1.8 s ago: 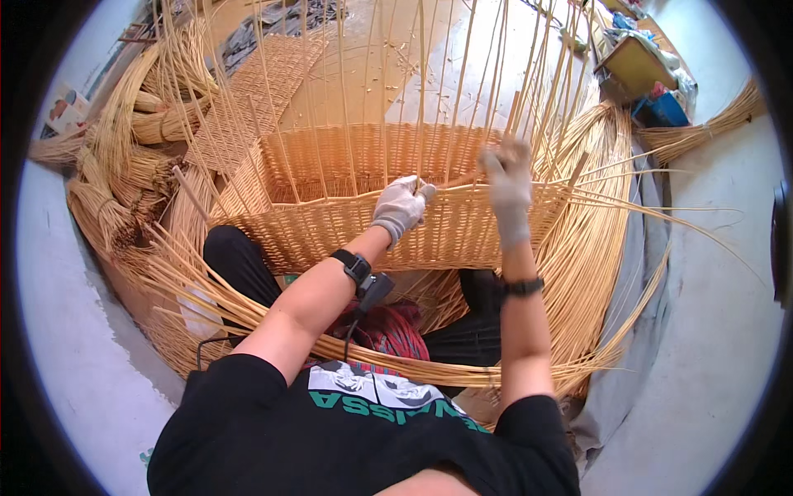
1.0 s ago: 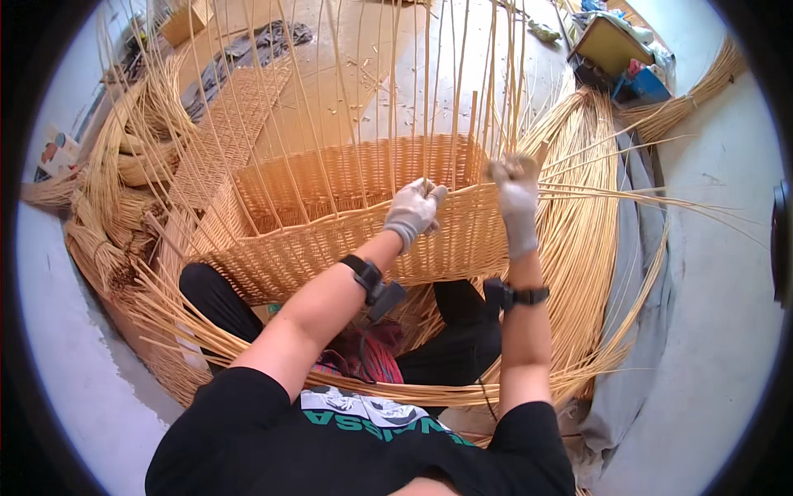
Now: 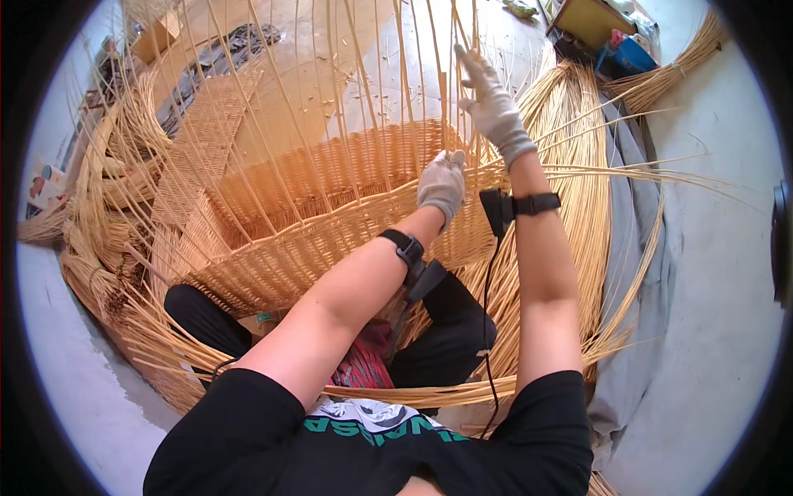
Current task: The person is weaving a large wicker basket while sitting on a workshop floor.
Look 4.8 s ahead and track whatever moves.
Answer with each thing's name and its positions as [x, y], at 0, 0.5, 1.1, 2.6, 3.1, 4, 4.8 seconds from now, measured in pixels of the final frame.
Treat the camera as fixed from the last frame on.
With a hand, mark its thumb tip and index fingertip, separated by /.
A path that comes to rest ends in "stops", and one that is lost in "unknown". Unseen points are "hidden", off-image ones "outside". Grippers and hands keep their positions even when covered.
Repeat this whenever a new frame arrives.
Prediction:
large rectangular wicker basket: [347, 217] [330, 222] [304, 247] [323, 221] [306, 223] [306, 230] [313, 229]
long thin wicker weaving strand: [461, 56] [501, 159] hidden hidden hidden hidden hidden
long thin wicker weaving strand: hidden hidden [357, 327] [368, 202] [224, 128] [397, 206] [287, 127]
left hand: [458, 150]/[453, 161] [460, 188]/[451, 160] [255, 332]/[260, 326] [276, 254]/[271, 244] [262, 231]/[273, 241] [281, 214]/[270, 210] [303, 215]/[310, 224]
right hand: [471, 94]/[469, 60] [475, 142]/[480, 138] [367, 330]/[372, 325] [369, 201]/[373, 197] [204, 141]/[202, 114] [391, 203]/[396, 199] [283, 146]/[264, 101]

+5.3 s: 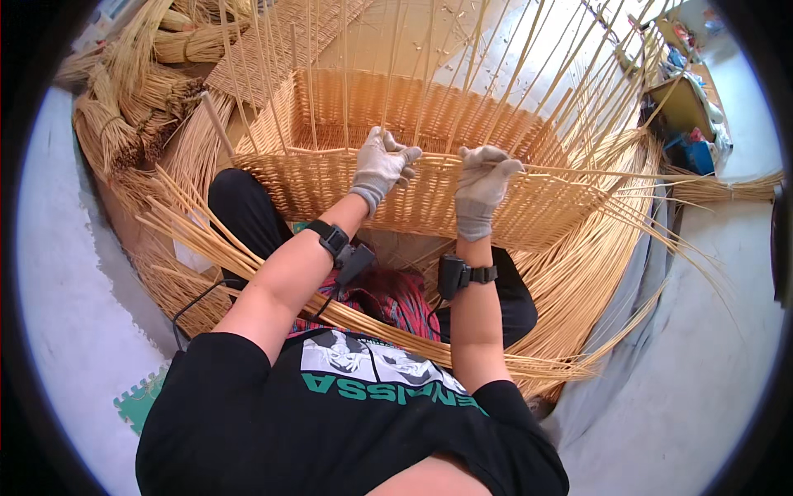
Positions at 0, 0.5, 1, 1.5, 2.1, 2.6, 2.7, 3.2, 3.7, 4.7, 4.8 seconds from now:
large rectangular wicker basket: [415, 164] [420, 161] [376, 159] [368, 152] [364, 156] [378, 164] [378, 160] [383, 160] [390, 164] [408, 162] [405, 156]
long thin wicker weaving strand: [508, 165] [393, 113] [461, 165] [410, 40] [462, 28] [537, 194] [541, 156] [520, 121] [555, 170] [610, 215] [613, 198]
left hand: [418, 149]/[393, 143] [362, 112]/[346, 108] [310, 109]/[300, 93] [395, 138]/[388, 147] [393, 135]/[381, 150] [448, 150]/[444, 149] [451, 140]/[442, 145] [444, 146]/[434, 151] [444, 133]/[434, 119] [546, 160]/[541, 152] [545, 170]/[537, 174]
right hand: [520, 164]/[490, 153] [385, 115]/[378, 109] [457, 165]/[447, 161] [409, 68]/[406, 19] [439, 43]/[482, 1] [524, 177]/[531, 174] [516, 141]/[525, 136] [501, 118]/[513, 100] [529, 171]/[537, 162] [599, 197]/[606, 197] [597, 181]/[602, 181]

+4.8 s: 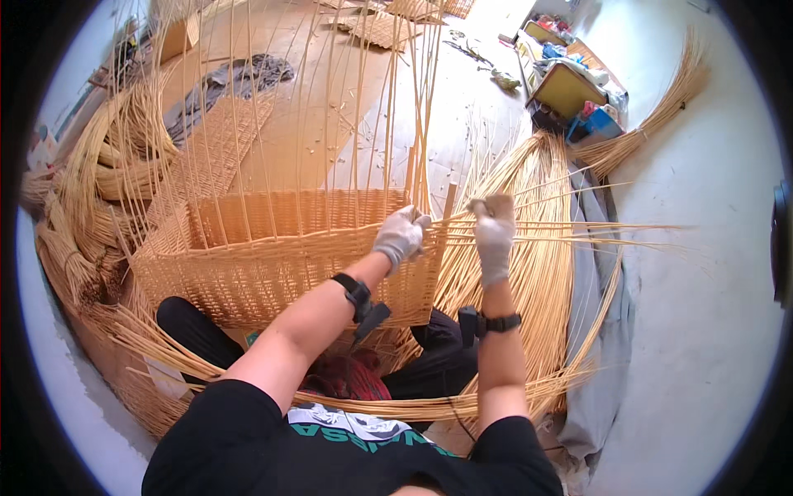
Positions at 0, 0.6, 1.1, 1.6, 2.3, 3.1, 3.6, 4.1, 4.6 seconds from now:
large rectangular wicker basket: [297, 254] [312, 254] [296, 256] [287, 259] [273, 261] [277, 263] [284, 264] [294, 243] [323, 245]
long thin wicker weaving strand: [502, 208] [493, 215] [416, 232] hidden hidden hidden hidden hidden hidden
left hand: [428, 217]/[423, 224] [423, 248]/[431, 201] [409, 214]/[402, 195] [453, 171]/[448, 128] [202, 290]/[185, 285] [165, 271]/[159, 281] [153, 241]/[155, 246] [151, 220]/[151, 224] [148, 178]/[138, 184]
right hand: [477, 202]/[480, 200] [490, 199]/[491, 192] [410, 220]/[416, 189] [429, 203]/[443, 201] [455, 169]/[466, 168] [470, 182]/[483, 169] [448, 224]/[462, 183] [456, 229]/[476, 200] [467, 242]/[489, 206]

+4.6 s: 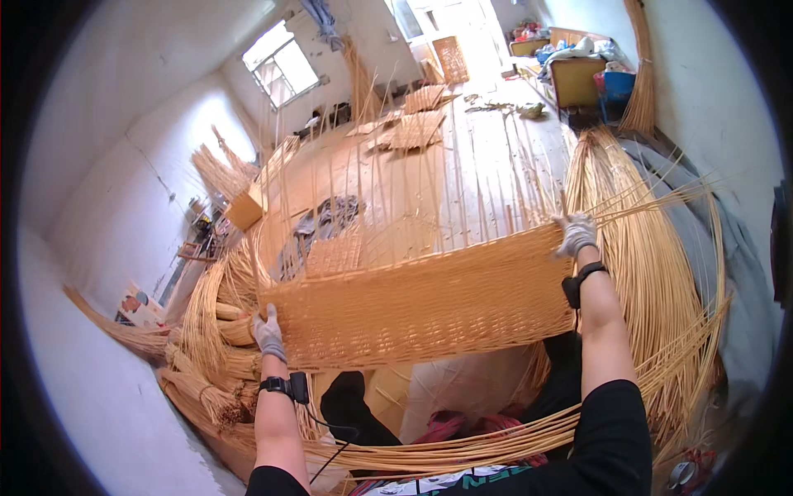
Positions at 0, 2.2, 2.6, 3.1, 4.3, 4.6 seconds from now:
large rectangular wicker basket: [419, 304] [284, 364] [284, 364] [318, 336] [321, 337] [323, 341]
long thin wicker weaving strand: hidden [396, 432] [377, 345] [367, 312] [360, 313] [370, 328]
left hand: [269, 303]/[262, 312] [316, 411]/[316, 399] [323, 378]/[320, 371] [288, 353]/[268, 333] [305, 328]/[305, 335] [311, 326]/[301, 340]
right hand: [555, 259]/[557, 218] [390, 429]/[399, 427] [366, 395]/[361, 377] [359, 312]/[363, 311] [346, 300]/[340, 294] [354, 313]/[350, 319]

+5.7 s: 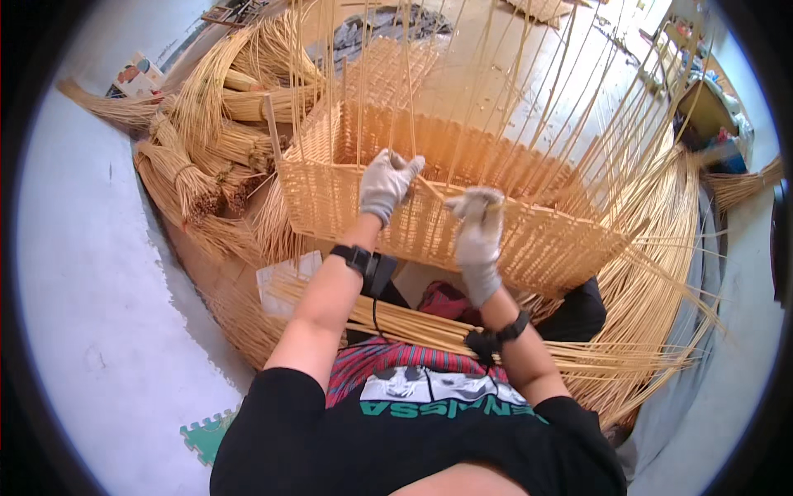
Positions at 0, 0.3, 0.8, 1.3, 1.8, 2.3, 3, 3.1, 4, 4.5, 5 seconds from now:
large rectangular wicker basket: [446, 205] [455, 199] [456, 202] [466, 203] [479, 207] [485, 209] [488, 210] [488, 208] [418, 204] [421, 197] [416, 195]
long thin wicker weaving strand: [493, 205] [561, 214] [565, 222] [560, 126] [604, 221] [609, 160] [642, 187] [640, 166] hidden hidden hidden
long thin wicker weaving strand: hidden hidden hidden hidden hidden hidden hidden hidden [459, 252] [443, 184] [427, 191]
left hand: [418, 166]/[395, 160] [454, 174]/[445, 165] [465, 185]/[453, 192] [512, 189]/[497, 199] [528, 179]/[506, 159] [555, 208]/[544, 213] [591, 219]/[579, 217] [593, 210]/[580, 211] [330, 241]/[332, 235] [288, 166]/[282, 153] [292, 172]/[283, 155]
right hand: [494, 184]/[488, 180] [534, 202]/[549, 196] [556, 208]/[562, 199] [551, 151]/[564, 125] [575, 216]/[577, 209] [603, 168]/[617, 153] [634, 198]/[655, 181] [633, 182]/[644, 163] [576, 267]/[576, 262] [437, 182]/[439, 182] [401, 184]/[412, 190]

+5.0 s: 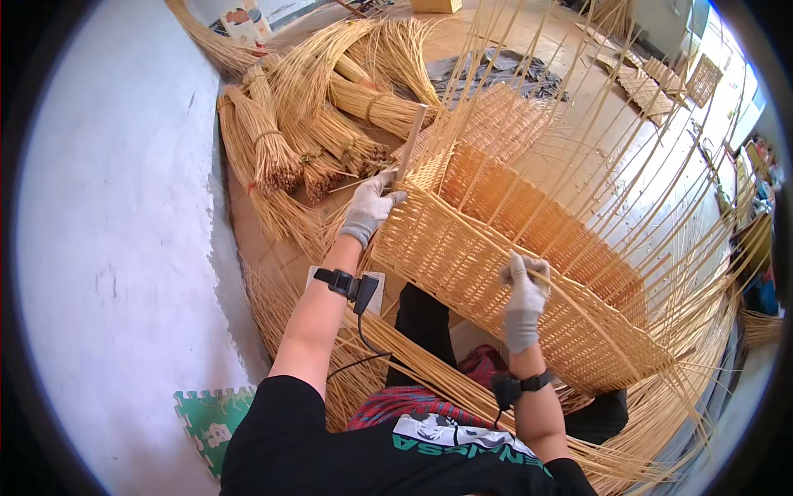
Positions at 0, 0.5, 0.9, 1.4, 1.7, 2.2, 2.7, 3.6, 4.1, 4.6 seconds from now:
large rectangular wicker basket: [514, 267] [520, 264] [522, 261] [523, 266] [524, 270] [532, 270] [529, 277] [541, 284] [553, 283] [570, 301]
long thin wicker weaving strand: [535, 273] [548, 223] [527, 143] [549, 219] [550, 261] [594, 243] [601, 293] [618, 312] [646, 272] [645, 350]
left hand: [407, 197]/[400, 175] [451, 195]/[443, 194] [454, 186]/[442, 193] [458, 190]/[443, 195] [465, 196]/[437, 197] [510, 225]/[496, 230] [511, 227]/[495, 229] [548, 253]/[530, 258] [584, 280]/[569, 280] [609, 284]/[607, 262]
right hand: [516, 258]/[524, 268] [524, 211]/[533, 206] [507, 137]/[543, 113] [545, 195]/[565, 178] [534, 243]/[531, 237] [579, 228]/[587, 222] [582, 292]/[575, 284] [621, 299]/[629, 289] [630, 274]/[649, 261] [634, 340]/[638, 341]

